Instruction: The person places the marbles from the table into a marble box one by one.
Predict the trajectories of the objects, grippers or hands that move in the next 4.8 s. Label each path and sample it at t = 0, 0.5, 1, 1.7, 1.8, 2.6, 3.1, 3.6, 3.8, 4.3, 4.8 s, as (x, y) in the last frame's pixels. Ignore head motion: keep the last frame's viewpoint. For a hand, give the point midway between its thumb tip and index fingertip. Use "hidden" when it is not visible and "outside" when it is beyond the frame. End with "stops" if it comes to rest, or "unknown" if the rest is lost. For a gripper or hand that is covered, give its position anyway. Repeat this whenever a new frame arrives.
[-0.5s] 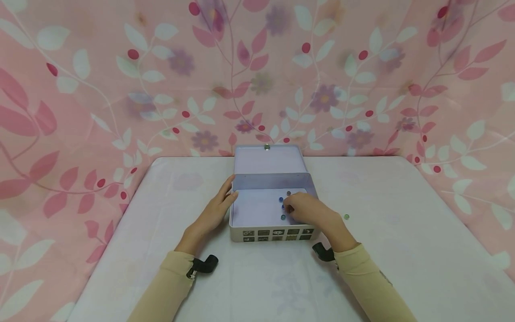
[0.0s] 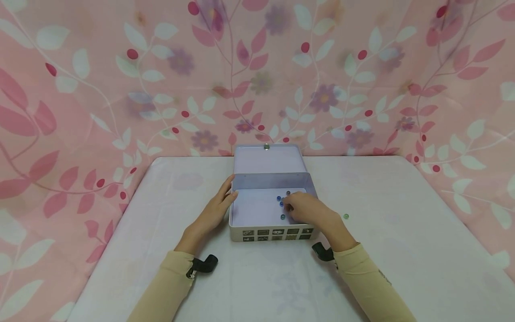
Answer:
light green glass marble: (346, 216) (346, 216) (346, 216) hidden hidden hidden hidden (321, 184) (311, 184) (291, 196) hidden
right hand: (287, 213) (292, 202) (313, 189) (344, 210) (346, 211) (348, 213) (335, 199) (320, 184) (309, 185) (289, 199) (287, 202)

